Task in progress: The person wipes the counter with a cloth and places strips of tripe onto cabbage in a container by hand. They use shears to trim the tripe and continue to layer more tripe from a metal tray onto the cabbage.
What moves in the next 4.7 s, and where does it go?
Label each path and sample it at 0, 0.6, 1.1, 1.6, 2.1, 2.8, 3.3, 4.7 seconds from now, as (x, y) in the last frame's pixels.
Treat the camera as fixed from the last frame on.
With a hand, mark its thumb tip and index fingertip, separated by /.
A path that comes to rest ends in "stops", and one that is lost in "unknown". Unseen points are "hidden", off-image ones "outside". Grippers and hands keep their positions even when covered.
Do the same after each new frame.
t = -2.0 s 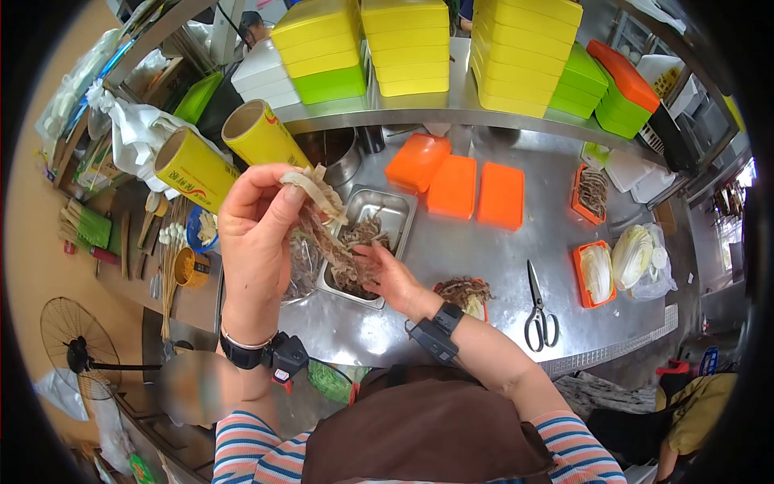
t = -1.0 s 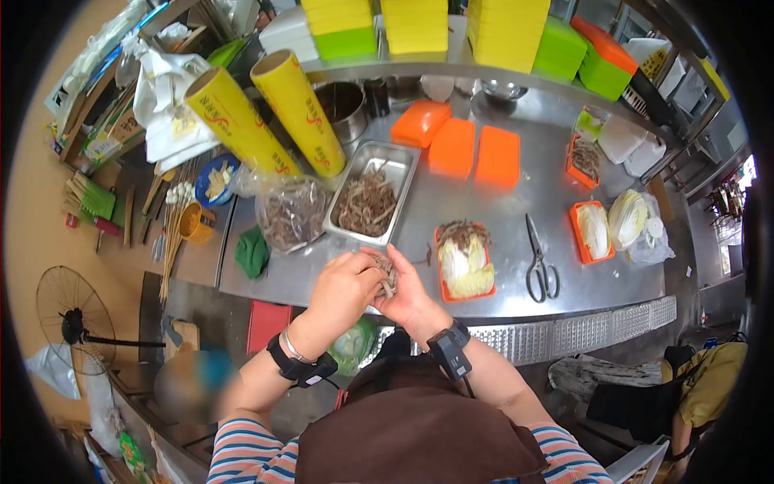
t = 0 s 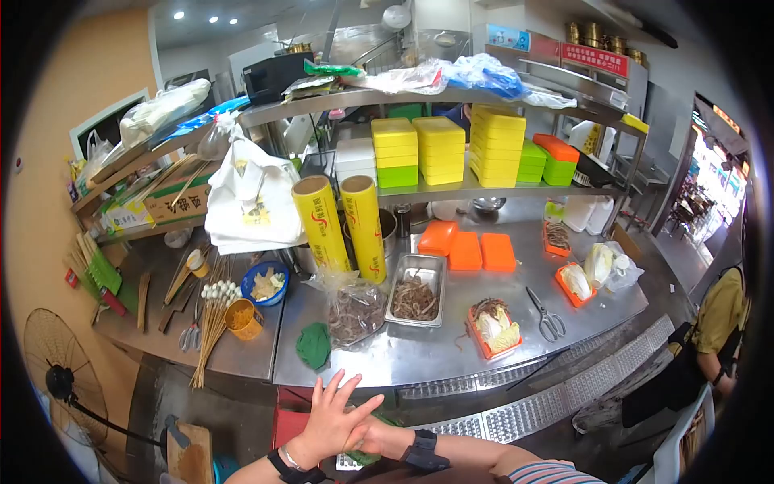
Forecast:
long brown tripe strip: hidden hidden hidden (343, 419) (414, 392) (436, 401) (462, 373) (481, 311)
left hand: (372, 427)/(379, 398) (334, 407)/(337, 411) (324, 409)/(327, 410) (333, 400)/(344, 388) (401, 361)/(428, 364) (427, 371)/(455, 379) (433, 357)/(429, 364) (476, 316)/(473, 314)
right hand: (346, 410)/(330, 413) (317, 409)/(314, 410) (309, 417)/(308, 418) (335, 397)/(329, 403) (417, 373)/(405, 365) (475, 388)/(475, 379) (508, 360)/(509, 351) (504, 309)/(505, 307)

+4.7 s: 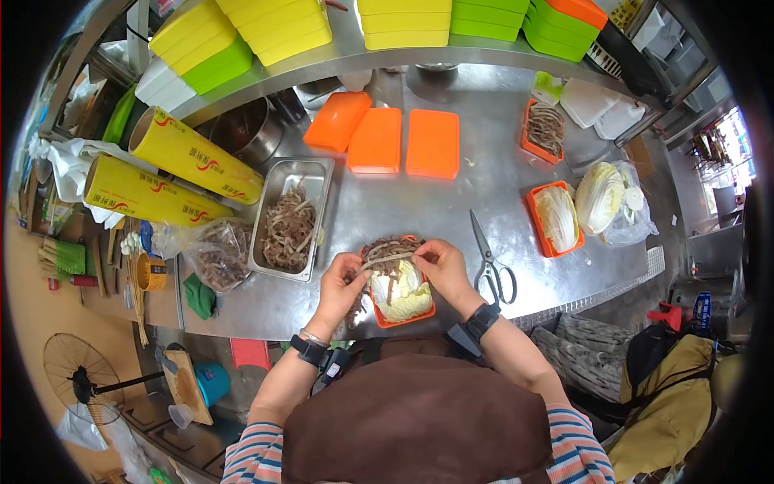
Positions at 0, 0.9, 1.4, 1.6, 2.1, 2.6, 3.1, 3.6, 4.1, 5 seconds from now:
black-handled kitchen shears: (489, 259) (489, 259) (489, 259) (489, 259) (495, 277) (407, 317) (403, 310) (487, 265) (494, 267) (494, 267)
long brown tripe strip: (375, 261) (377, 260) (378, 261) (376, 261) (364, 268) (361, 271) (356, 277) (347, 292) (339, 311) (386, 281)
left hand: (364, 271)/(361, 265) (361, 279)/(358, 267) (360, 278)/(359, 271) (361, 278)/(359, 269) (355, 275)/(356, 265) (358, 277)/(355, 271) (357, 277)/(353, 274) (346, 289)/(339, 284) (339, 302)/(330, 290) (354, 293)/(356, 288)
right hand: (415, 259)/(419, 256) (421, 259)/(426, 253) (418, 263)/(424, 255) (456, 269)/(464, 256) (485, 304)/(492, 273) (391, 325)/(398, 338) (383, 322)/(397, 332) (483, 291)/(491, 272) (338, 312)/(342, 302) (430, 275)/(433, 272)

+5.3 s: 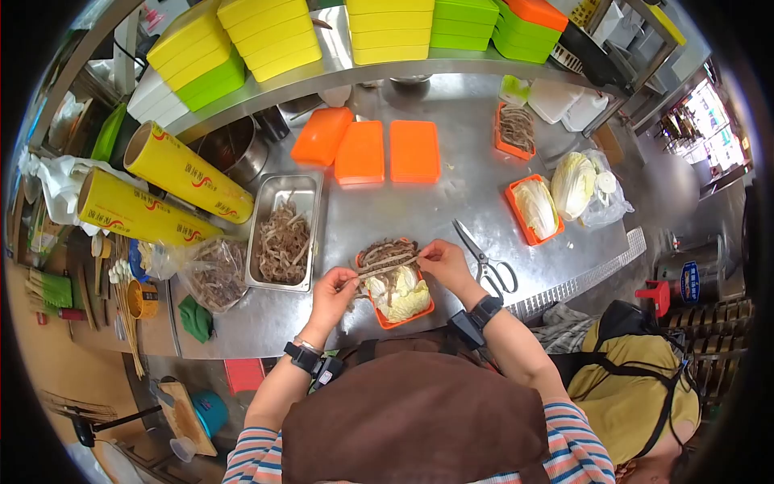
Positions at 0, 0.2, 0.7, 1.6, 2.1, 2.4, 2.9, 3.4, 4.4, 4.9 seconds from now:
black-handled kitchen shears: (483, 259) (483, 259) (483, 259) (487, 295) (415, 316) (414, 314) (488, 277) (489, 270) stops
long brown tripe strip: (385, 270) (383, 270) (379, 272) (369, 276) (362, 282) (360, 284) (355, 291) (376, 298) (387, 271) (384, 269)
left hand: (357, 281)/(355, 277) (362, 281)/(358, 278) (361, 283)/(359, 280) (360, 292)/(355, 279) (357, 291)/(356, 288) (359, 291)/(357, 289) (354, 295)/(350, 288) (370, 300)/(366, 295) (369, 285)/(367, 282) (328, 276)/(326, 269)
right hand: (418, 260)/(420, 258) (414, 263)/(417, 263) (414, 264)/(417, 260) (473, 308)/(472, 282) (403, 329)/(410, 327) (403, 328)/(408, 325) (483, 297)/(492, 278) (377, 303)/(374, 290) (410, 267)/(414, 263) (417, 269)/(417, 261)

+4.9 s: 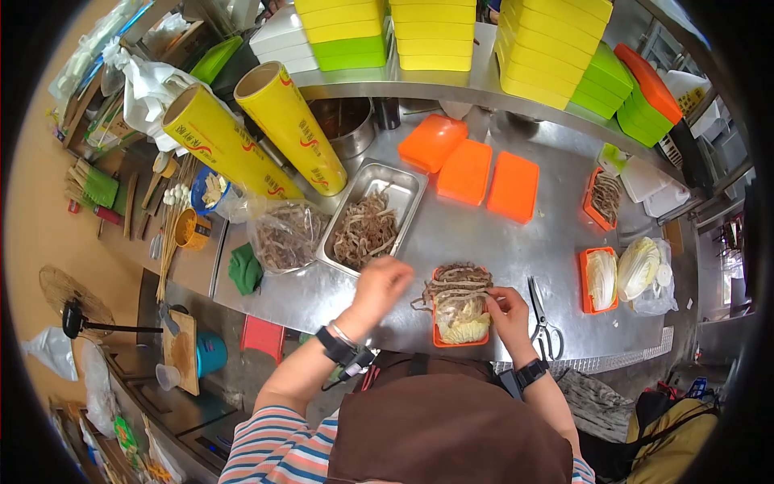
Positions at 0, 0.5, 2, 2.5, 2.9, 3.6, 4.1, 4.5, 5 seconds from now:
long brown tripe strip: hidden (365, 224) (316, 346) hidden hidden (254, 355) (404, 332) (454, 328) (463, 318)
left hand: (407, 279)/(408, 272) (365, 221)/(368, 222) (329, 380)/(322, 355) (245, 388)/(253, 372) (236, 387)/(247, 375) (240, 352)/(256, 327) (375, 325)/(381, 316) (445, 345)/(443, 330) (440, 332)/(442, 322)
right hand: (488, 301)/(491, 293) (513, 299)/(513, 296) (305, 325)/(304, 328) (261, 340)/(260, 340) (257, 339)/(254, 337) (250, 355)/(250, 351) (426, 342)/(424, 323) (465, 332)/(457, 318) (488, 308)/(481, 297)

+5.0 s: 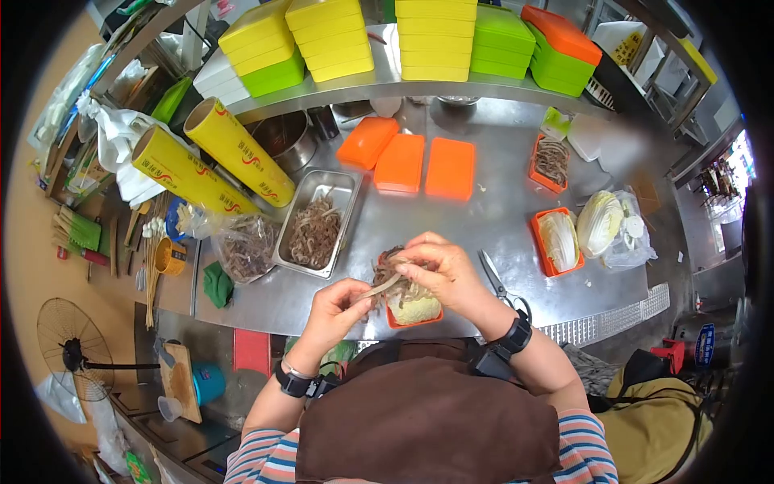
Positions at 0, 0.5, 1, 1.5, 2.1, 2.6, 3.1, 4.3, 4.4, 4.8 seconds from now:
black-handled kitchen shears: (502, 292) (502, 292) (502, 292) (502, 292) (502, 292) (501, 292) (499, 325) (452, 344) (485, 318) (498, 280)
long brown tripe strip: (387, 286) (408, 293) (409, 282) (408, 276) (411, 280) (408, 280) (394, 285) (374, 289) (372, 292) (376, 295)
left hand: (371, 303)/(373, 295) (374, 297)/(381, 293) (385, 298)/(385, 293) (380, 289)/(378, 286) (383, 296)/(384, 291) (379, 294)/(382, 287) (375, 299)/(374, 285) (371, 297)/(369, 291) (369, 296)/(368, 289) (377, 302)/(369, 294)
right hand: (403, 270)/(396, 261) (437, 298)/(434, 288) (434, 285)/(434, 280) (434, 276)/(438, 273) (435, 279)/(437, 276) (500, 307)/(506, 290) (487, 334)/(492, 308) (441, 345)/(442, 331) (472, 329)/(479, 312) (440, 296)/(440, 277)

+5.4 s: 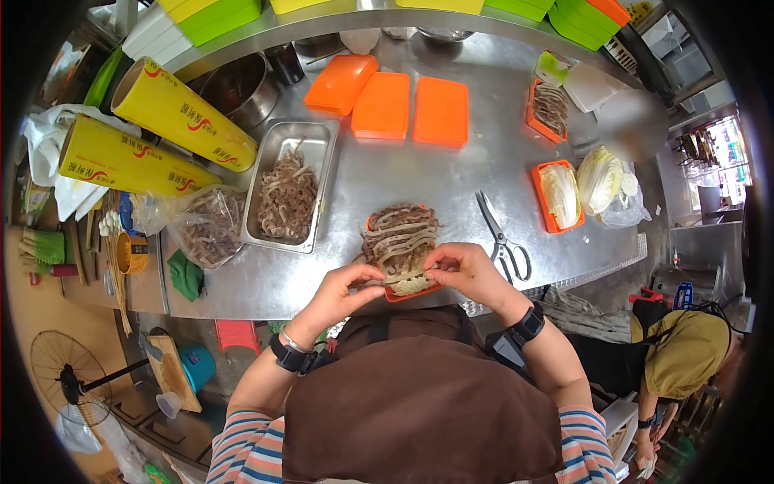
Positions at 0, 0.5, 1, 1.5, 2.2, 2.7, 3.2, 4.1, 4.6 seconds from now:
long brown tripe strip: (403, 277) (411, 253) (409, 253) (408, 254) (403, 256) (403, 256) hidden hidden hidden
long brown tripe strip: hidden hidden hidden hidden (295, 169) (251, 161) (227, 168) (95, 255) (261, 364)
left hand: (382, 294)/(380, 279) (385, 269)/(384, 262) (379, 263)/(378, 259) (380, 271)/(378, 264) (294, 179)/(291, 174) (231, 142)/(230, 139) (136, 115)/(133, 98) unknown
right hand: (429, 275)/(428, 271) (436, 249)/(438, 244) (435, 246)/(435, 240) (439, 248)/(440, 242) (470, 252)/(469, 244) (463, 254)/(463, 247) (463, 269)/(464, 262) (372, 196)/(346, 189) (275, 302)/(243, 311)

